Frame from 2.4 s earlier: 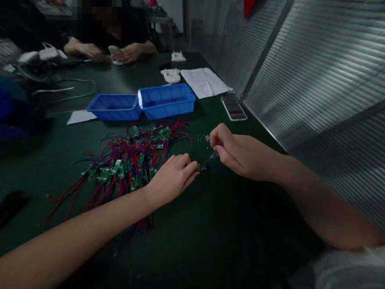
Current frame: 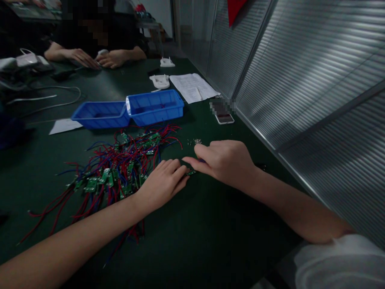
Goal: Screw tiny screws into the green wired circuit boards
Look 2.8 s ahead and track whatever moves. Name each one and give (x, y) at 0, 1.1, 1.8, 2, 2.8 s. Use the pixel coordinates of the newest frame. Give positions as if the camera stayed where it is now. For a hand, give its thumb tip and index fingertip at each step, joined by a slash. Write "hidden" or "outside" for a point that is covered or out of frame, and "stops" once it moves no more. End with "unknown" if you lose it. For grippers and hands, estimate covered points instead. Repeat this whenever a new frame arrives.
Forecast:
right hand: (192, 163)/(201, 158) (191, 164)/(204, 161) (199, 164)/(198, 158) (195, 170)/(201, 165) (197, 163)/(201, 157)

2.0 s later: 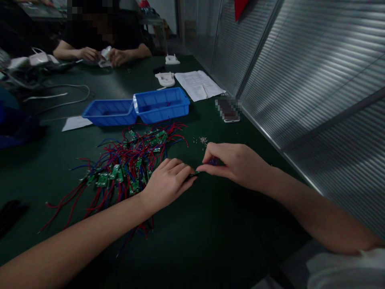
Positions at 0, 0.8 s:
right hand: (203, 168)/(208, 163) (205, 160)/(208, 155)

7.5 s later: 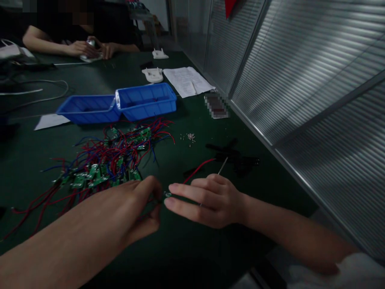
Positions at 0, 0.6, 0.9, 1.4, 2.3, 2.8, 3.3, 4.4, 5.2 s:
small purple-handled screwdriver: (219, 173) (215, 165) (217, 163) (214, 167) (209, 174) (211, 173) (209, 174) (213, 171) (216, 171)
green circuit board with red and blue wires: (167, 195) (191, 169) (191, 168) (192, 172) (196, 177) (191, 177) (191, 178) (191, 170) (192, 176)
black plastic housing: (191, 173) (193, 172) (194, 171) (193, 174) (198, 179) (192, 179) (192, 180) (191, 173) (193, 179)
left hand: (159, 209)/(160, 200) (185, 180)/(184, 173) (186, 177)/(188, 168) (187, 180)/(185, 178) (186, 182)/(184, 184) (188, 181)/(185, 178) (189, 182)/(185, 180) (186, 177)/(187, 173) (187, 183)/(186, 181)
right hand: (189, 211)/(169, 204) (199, 170)/(196, 164) (204, 168)/(198, 165) (201, 172)/(200, 171) (195, 183)/(191, 174) (197, 180)/(196, 177) (198, 179)/(196, 176) (202, 175)/(195, 171) (202, 178)/(195, 172)

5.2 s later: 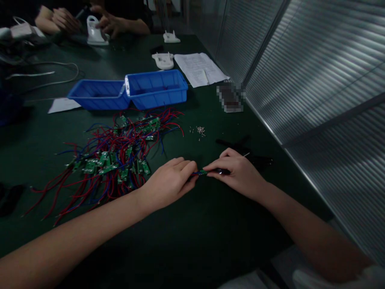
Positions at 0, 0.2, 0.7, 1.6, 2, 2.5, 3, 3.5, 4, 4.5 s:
small purple-handled screwdriver: (227, 169) (225, 169) (223, 170) (225, 171) (225, 165) (224, 166) (223, 167) (222, 166) (217, 170) (216, 169)
green circuit board with red and blue wires: (202, 172) (201, 172) (201, 173) (202, 171) (206, 163) (206, 166) (205, 167) (204, 167) (198, 172) (196, 173)
black plastic housing: (202, 174) (202, 174) (202, 175) (201, 173) (206, 163) (205, 164) (204, 165) (202, 166) hidden hidden
left hand: (196, 179)/(195, 176) (197, 178)/(195, 175) (196, 177)/(191, 176) (201, 179)/(199, 176) (196, 137)/(197, 134) (193, 135)/(192, 130) (194, 135)/(192, 136) (200, 135)/(199, 131) (189, 172)/(190, 170) (185, 177)/(189, 175)
right hand: (212, 175)/(205, 167) (211, 175)/(205, 169) (211, 176)/(205, 171) (210, 176)/(204, 170) (214, 168)/(210, 162) (213, 169)/(210, 165) (212, 170)/(209, 166) (210, 172)/(208, 165) (202, 175)/(199, 170) (202, 175)/(199, 170)

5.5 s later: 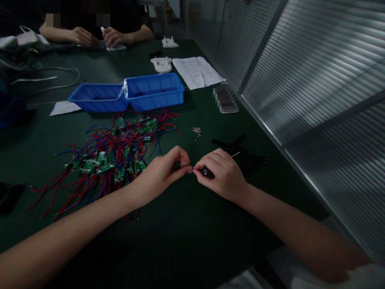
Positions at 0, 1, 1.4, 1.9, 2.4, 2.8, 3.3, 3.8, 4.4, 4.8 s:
left hand: (191, 169)/(189, 165) (187, 174)/(191, 168) (187, 174)/(188, 169) (188, 171)/(191, 166) (187, 172)/(189, 169) (186, 172)/(187, 171) (187, 174)/(188, 171) (185, 173)/(188, 168) (185, 173)/(186, 170) (184, 174)/(183, 173)
right hand: (198, 172)/(197, 169) (205, 168)/(203, 167) (205, 168)/(203, 167) (206, 167)/(203, 164) (201, 174)/(197, 171) (201, 177)/(198, 174) (201, 176)/(198, 173) (203, 172)/(199, 169) (201, 175)/(198, 173) (201, 178)/(197, 177)

